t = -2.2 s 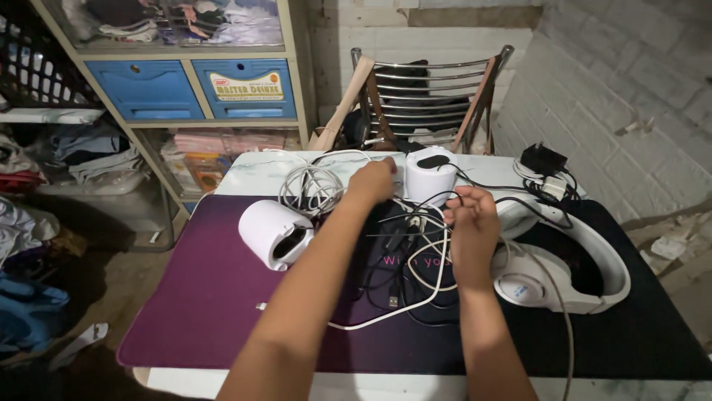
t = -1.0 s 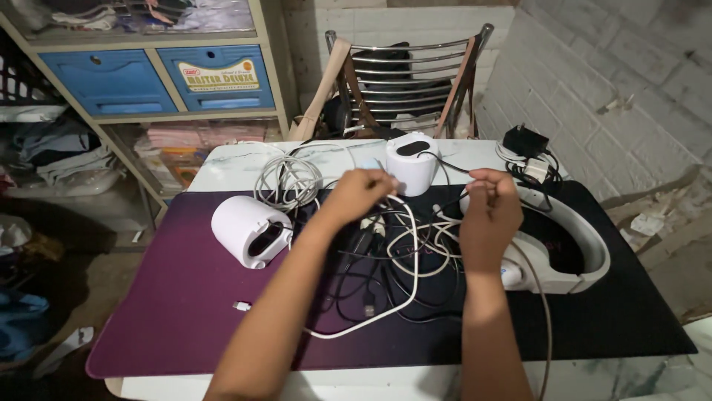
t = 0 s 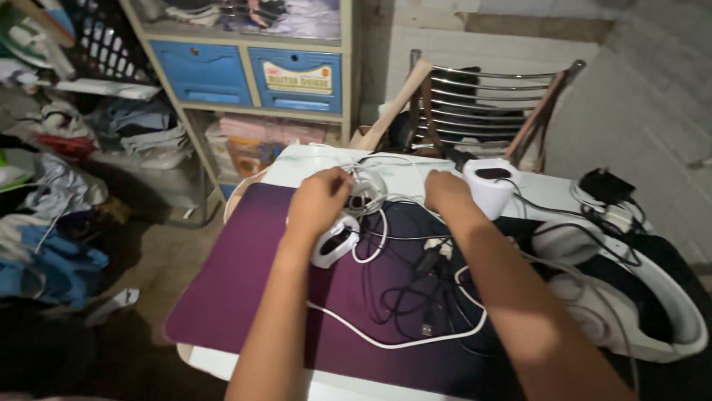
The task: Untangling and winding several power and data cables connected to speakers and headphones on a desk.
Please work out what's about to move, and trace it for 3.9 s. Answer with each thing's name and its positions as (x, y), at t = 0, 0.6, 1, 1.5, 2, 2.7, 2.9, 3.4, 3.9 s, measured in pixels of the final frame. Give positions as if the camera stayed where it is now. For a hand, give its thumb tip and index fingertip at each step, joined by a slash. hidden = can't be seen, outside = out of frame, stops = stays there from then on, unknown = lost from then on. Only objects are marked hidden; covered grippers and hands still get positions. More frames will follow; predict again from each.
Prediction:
light blue charger with white cable: (432, 180) (355, 186) (348, 183) (342, 180) (342, 185) (372, 156) (419, 147) (485, 219) (476, 244)
white over-ear headphones: (617, 292) (617, 292) (617, 292) (594, 290) (594, 292) (644, 302) stops
left hand: (349, 181)/(347, 180) (366, 195)/(345, 161) (363, 188)/(346, 173) (355, 182)/(337, 172) (357, 186)/(337, 176) (400, 156)/(383, 146) (444, 144)/(434, 133) (488, 233)/(488, 225) (460, 260)/(470, 252)
right hand: (436, 193)/(435, 185) (367, 183)/(356, 166) (403, 179)/(406, 185) (487, 203)/(491, 211) (506, 149)/(509, 155) (527, 253)/(527, 233) (512, 256)/(515, 244) (552, 230)/(554, 230) (547, 260)/(537, 257)

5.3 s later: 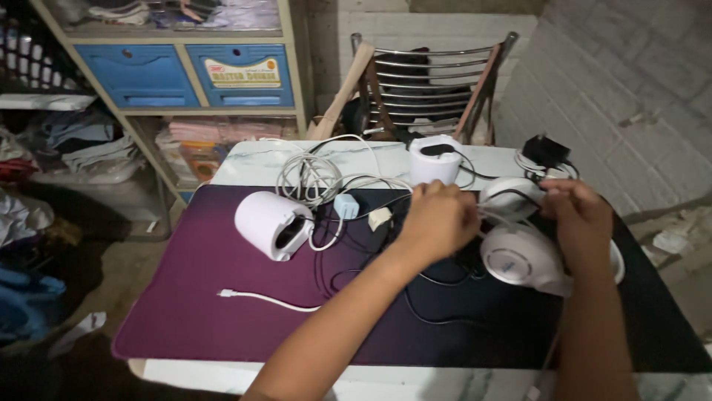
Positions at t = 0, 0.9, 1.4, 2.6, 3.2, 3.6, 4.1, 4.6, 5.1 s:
light blue charger with white cable: (346, 206) (352, 203) (351, 200) (353, 206) (350, 206) (352, 206) (356, 206) (454, 166) (444, 182)
left hand: (474, 225)/(469, 218) (522, 175)/(522, 173) (443, 147)/(444, 134) (454, 209)/(445, 189) (489, 163)/(487, 159) (492, 154)/(490, 150) (494, 166)/(491, 172) (470, 136)/(473, 140) (460, 162)/(460, 169)
right hand: (555, 190)/(548, 184) (537, 226)/(530, 227) (600, 189)/(593, 183) (580, 186)/(573, 173) (528, 196)/(526, 183) (530, 181)/(522, 184) (587, 106)/(586, 97) (529, 151)/(537, 147) (491, 216)/(491, 195)

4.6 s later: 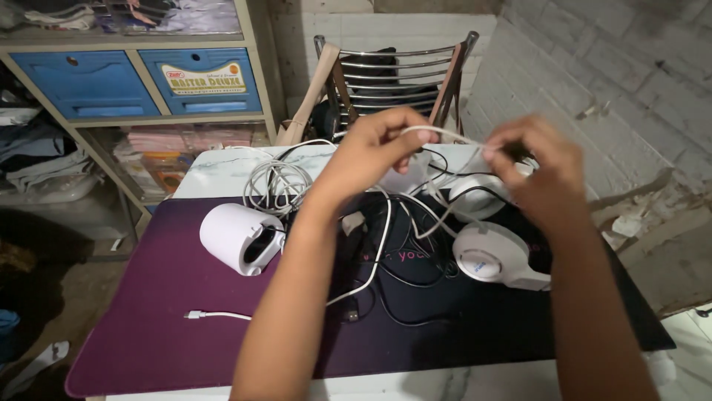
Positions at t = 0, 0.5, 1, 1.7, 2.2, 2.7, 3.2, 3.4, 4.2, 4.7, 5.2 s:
light blue charger with white cable: (417, 167) (410, 182) (405, 193) (402, 160) (327, 212) (323, 214) (327, 213) (367, 203) (366, 187) (348, 192) (340, 206)
left hand: (430, 136)/(434, 141) (424, 162)/(424, 169) (385, 172)/(366, 141) (397, 129)/(399, 152) (394, 132)/(392, 157) (358, 115)/(362, 139) (400, 167)/(410, 173) (396, 182)/(389, 180) (367, 189)/(370, 180) (356, 131)/(355, 123) (374, 166)/(372, 179)
right hand: (488, 149)/(495, 144) (458, 213)/(456, 193) (513, 168)/(499, 166) (505, 172)/(510, 170) (574, 200)/(575, 203) (661, 212)/(661, 211) (557, 187)/(550, 161) (470, 170)/(476, 149) (403, 179)/(404, 175) (396, 184)/(402, 178) (424, 107)/(423, 109)

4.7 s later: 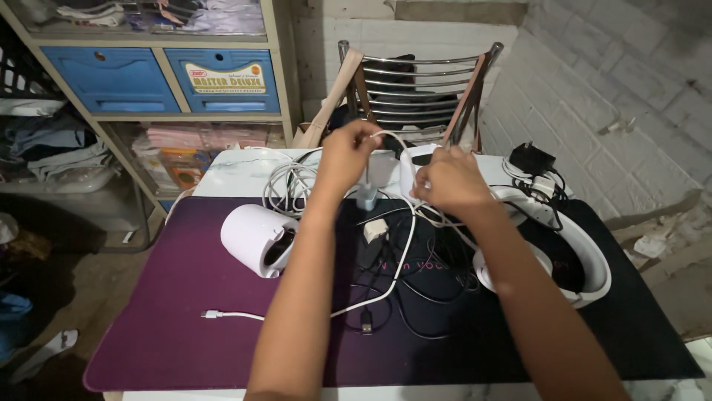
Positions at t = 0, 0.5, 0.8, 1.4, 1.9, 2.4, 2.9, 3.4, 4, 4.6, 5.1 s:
light blue charger with white cable: (366, 198) (358, 211) (367, 210) (374, 191) (360, 168) (338, 159) (364, 196) (390, 189) (388, 178) (387, 186) (381, 189)
left hand: (377, 138)/(376, 130) (393, 173)/(390, 186) (378, 187)/(376, 197) (397, 141)/(396, 160) (356, 114)/(371, 133) (323, 104)/(342, 114) (387, 157)/(382, 130) (423, 157)/(414, 132) (408, 143)/(408, 166) stops
right hand: (414, 192)/(420, 186) (447, 116)/(445, 118) (455, 109)/(467, 98) (429, 135)/(424, 133) (401, 180)/(399, 166) (400, 175)/(408, 163) (399, 160)/(392, 151) (418, 107)/(413, 118) (441, 184)/(437, 183) (430, 217)/(433, 213) (416, 210)/(425, 207)

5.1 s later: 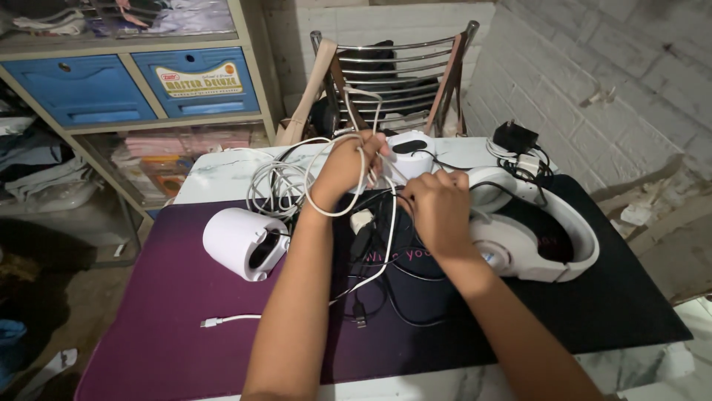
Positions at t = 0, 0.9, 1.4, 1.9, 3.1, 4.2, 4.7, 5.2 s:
light blue charger with white cable: (362, 182) (356, 183) (325, 196) (342, 185) (363, 108) (387, 182) (371, 144) (374, 191)
left hand: (381, 134)/(385, 156) (376, 133)/(381, 155) (372, 184)/(373, 169) (360, 148)/(361, 148) (362, 81)/(351, 51) (369, 124)/(392, 151) (376, 114)/(371, 106) (398, 123)/(395, 178)
right hand: (398, 199)/(407, 196) (414, 143)/(410, 153) (449, 117)/(443, 117) (371, 146)/(369, 148) (372, 150)/(372, 151) (400, 133)/(383, 149) (378, 174)/(379, 167) (402, 141)/(408, 145)

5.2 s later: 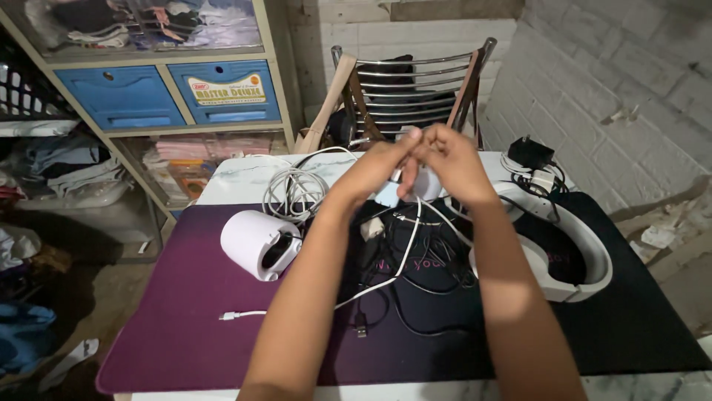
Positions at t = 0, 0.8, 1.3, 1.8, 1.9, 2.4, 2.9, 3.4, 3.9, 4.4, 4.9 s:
light blue charger with white cable: (388, 194) (350, 138) (371, 189) (378, 192) (380, 187) (375, 186) (370, 195) (364, 197) (357, 196) (360, 192) (335, 152)
left hand: (413, 131)/(408, 182) (327, 116)/(339, 118) (387, 136)/(396, 161) (399, 140)/(387, 168) (395, 139)/(388, 167) (383, 129)/(378, 155) (395, 138)/(393, 164) (400, 137)/(385, 164) (395, 135)/(376, 166) (392, 129)/(376, 161) (302, 101)/(312, 127)
right hand: (416, 148)/(422, 152) (396, 173)/(392, 178) (410, 157)/(409, 122) (404, 145)/(391, 159) (406, 142)/(399, 155) (404, 146)/(400, 145) (418, 149)/(415, 137) (413, 141)/(405, 124) (407, 146)/(404, 135) (408, 141)/(403, 146) (406, 153)/(406, 167)

